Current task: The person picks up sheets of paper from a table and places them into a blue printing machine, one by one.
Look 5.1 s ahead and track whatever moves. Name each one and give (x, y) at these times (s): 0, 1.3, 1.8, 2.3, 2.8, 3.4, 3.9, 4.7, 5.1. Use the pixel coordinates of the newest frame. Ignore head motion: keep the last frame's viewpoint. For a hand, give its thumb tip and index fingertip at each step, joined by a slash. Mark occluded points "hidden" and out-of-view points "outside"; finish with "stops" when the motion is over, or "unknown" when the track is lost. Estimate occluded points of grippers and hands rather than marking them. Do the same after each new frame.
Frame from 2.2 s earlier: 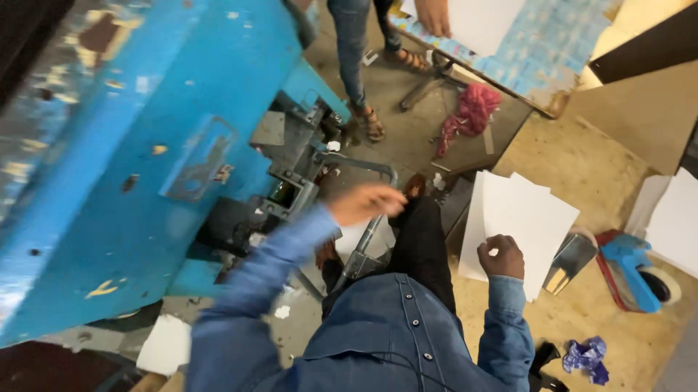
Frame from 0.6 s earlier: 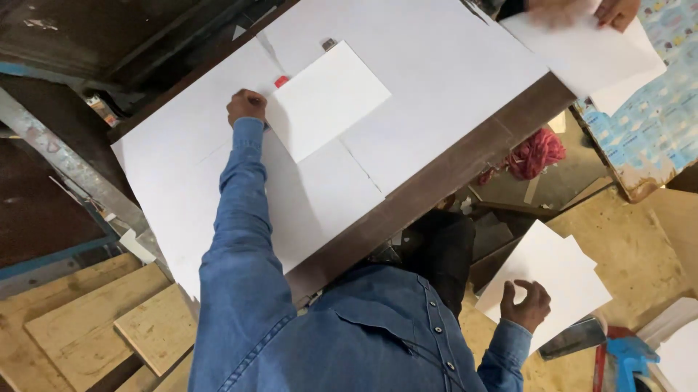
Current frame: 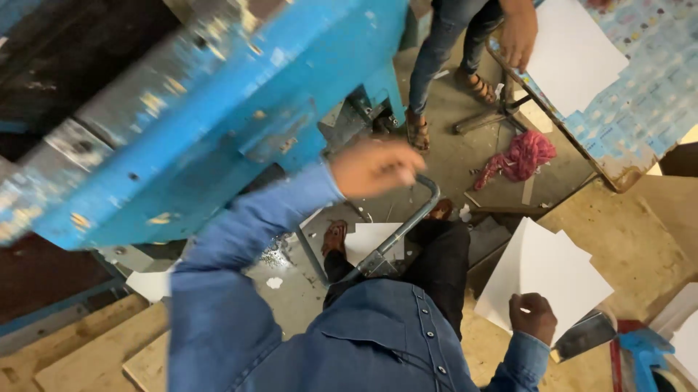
white paper sheet: (552, 272) (334, 40) (299, 111) hidden hidden hidden hidden hidden hidden
white paper sheet: hidden (535, 280) (535, 280) (548, 291) (542, 295) (403, 90) (314, 114) hidden hidden
white paper sheet: hidden hidden hidden hidden hidden (551, 275) (551, 275) (555, 293) (543, 284)
left hand: (412, 176)/(418, 167) (259, 43)/(259, 32) (242, 113)/(234, 107) (393, 172)/(401, 162) (460, 288)/(464, 277) (311, 55)/(314, 38) (259, 122)/(250, 120) (440, 242)/(453, 231) (480, 283)/(480, 276)
right hand: (511, 294)/(518, 298) (458, 261)/(461, 253) (482, 278)/(493, 275) (497, 294)/(505, 298) (504, 300)/(505, 302) outside (483, 263)/(495, 263) (508, 300)/(518, 306) (499, 295)/(499, 289)

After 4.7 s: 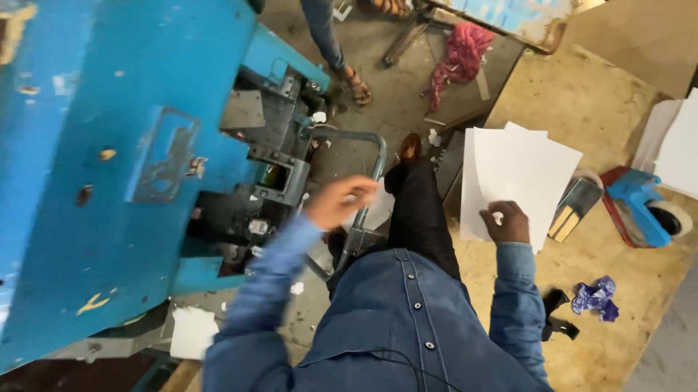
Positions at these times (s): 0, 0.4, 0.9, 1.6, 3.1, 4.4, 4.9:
white paper sheet: (513, 183) (496, 181) (284, 91) (204, 137) hidden outside outside
white paper sheet: hidden hidden (492, 169) (492, 169) (298, 71) hidden hidden
white paper sheet: hidden hidden hidden hidden (485, 185) (508, 174) (467, 181)
left hand: (370, 200)/(379, 183) (446, 208)/(446, 201) (188, 115)/(178, 95) (159, 171)/(149, 175) (200, 118)/(193, 100) (275, 162)/(275, 137) (434, 213)/(437, 201)
right hand: (478, 210)/(488, 211) (463, 212)/(461, 207) (408, 200)/(405, 193) (438, 191)/(442, 185) (411, 202)/(410, 194) (478, 200)/(486, 202) (452, 203)/(449, 203)

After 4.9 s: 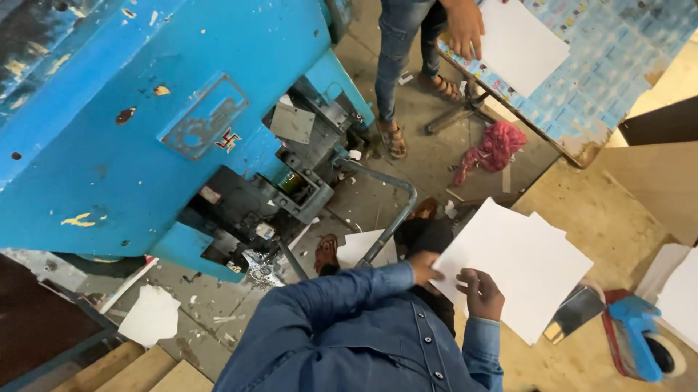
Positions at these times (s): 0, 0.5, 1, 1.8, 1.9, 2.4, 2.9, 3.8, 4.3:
white paper sheet: (491, 256) (376, 116) (276, 125) hidden hidden hidden hidden (486, 35) (486, 35)
white paper sheet: hidden (510, 255) (510, 255) (530, 265) (537, 266) (487, 251) (346, 86) (513, 42) (513, 42)
white paper sheet: hidden hidden hidden hidden hidden hidden (505, 259) (505, 259) (530, 267)
left hand: (446, 276)/(451, 265) (294, 125)/(297, 104) (220, 134)/(213, 127) (347, 185)/(356, 169) (392, 218)/(401, 206) (440, 260)/(442, 254) (231, 80)/(229, 63) (181, 103)/(164, 87) (439, 245)/(446, 236)
right hand: (469, 271)/(465, 271) (432, 254)/(433, 248) (423, 249)/(424, 242) (482, 285)/(489, 285) (495, 286)/(499, 285) (467, 279)/(464, 274) (426, 255)/(425, 248) (456, 278)/(474, 277) (485, 284)/(491, 285)

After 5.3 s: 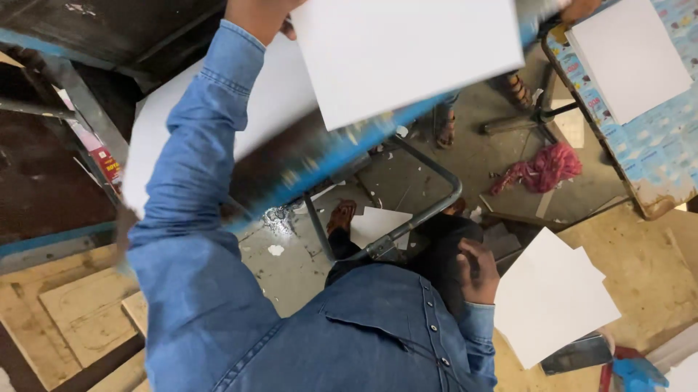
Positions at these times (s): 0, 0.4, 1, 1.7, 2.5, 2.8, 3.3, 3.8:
white paper sheet: (406, 52) (346, 98) hidden hidden (663, 90) stops
white paper sheet: (548, 294) (548, 294) (548, 294) (495, 267) (373, 60) (342, 91) hidden hidden
white paper sheet: hidden hidden hidden hidden (548, 291) (548, 291) (550, 301) (581, 324)
left hand: (308, 3)/(308, 3) (297, 94)/(288, 88) (411, 127)/(421, 107) (459, 252)/(461, 240) (300, 54)/(297, 51) (281, 85)/(275, 80) (418, 112)/(430, 99) (494, 315)/(503, 307)
right hand: (461, 255)/(465, 245) (479, 270)/(485, 259) (495, 294)/(511, 298) (504, 300)/(507, 298) (472, 262)/(477, 254) (491, 280)/(500, 275) (492, 300)/(506, 304) (514, 315)/(517, 321)

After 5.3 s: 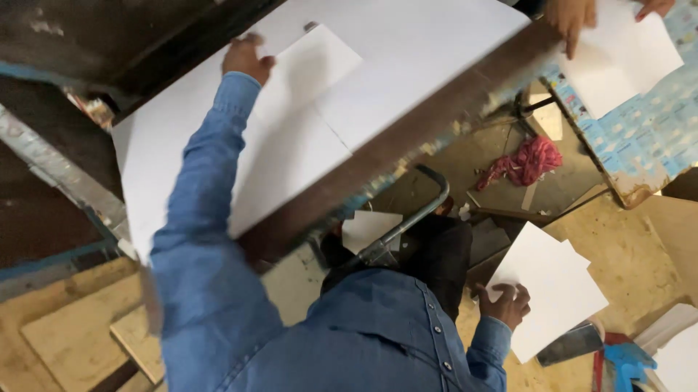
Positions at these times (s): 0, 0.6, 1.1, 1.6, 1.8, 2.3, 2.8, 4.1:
white paper sheet: (540, 285) (533, 282) (461, 163) (359, 109) (327, 92) (597, 63) stops
white paper sheet: hidden hidden (527, 270) (527, 270) (527, 270) (541, 288) (526, 275) (310, 107)
left hand: (275, 64)/(261, 47) (482, 297)/(485, 289) (401, 158)/(411, 141) unknown
right hand: (477, 285)/(495, 288) (498, 286)/(498, 288) (492, 286)/(510, 286) (467, 272)/(486, 277) (470, 274)/(486, 278) (496, 291)/(503, 293) (483, 277)/(479, 275) (465, 266)/(472, 260)

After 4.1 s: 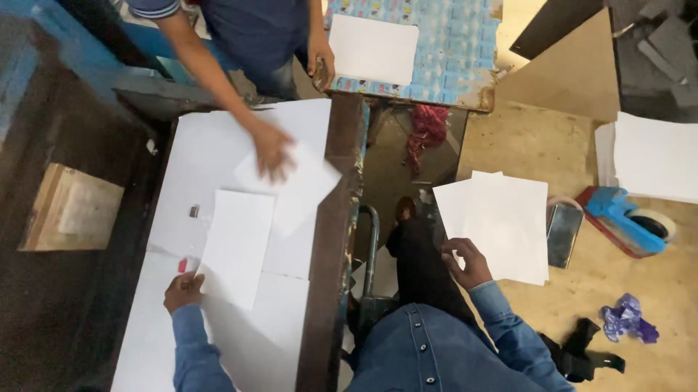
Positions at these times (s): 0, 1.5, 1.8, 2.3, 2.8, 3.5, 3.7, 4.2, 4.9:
white paper sheet: (237, 246) hidden hidden (391, 46) (391, 46) (391, 46) (391, 46) (391, 46) hidden
white paper sheet: (485, 223) (389, 217) (231, 162) (232, 224) (191, 246) stops
white paper sheet: hidden (517, 222) (517, 222) (517, 222) (517, 222) (498, 236) (445, 235) (313, 208) (224, 242)
white paper sheet: hidden hidden hidden hidden hidden hidden hidden (359, 204) (423, 206)
left hand: (199, 277)/(190, 276) (345, 237)/(345, 227) (162, 225)/(154, 212) (197, 263)/(187, 261) (165, 255)/(145, 246) (459, 265)/(458, 257) (404, 249)/(401, 238) (267, 241)/(254, 250) (187, 278)/(181, 284)
right hand: (443, 255)/(444, 246) (455, 260)/(455, 257) (436, 264)/(435, 260) (435, 247)/(434, 240) (466, 259)/(480, 249) (474, 274)/(481, 256) (532, 281)/(604, 253) (407, 216)/(401, 208) (465, 217)/(463, 216)

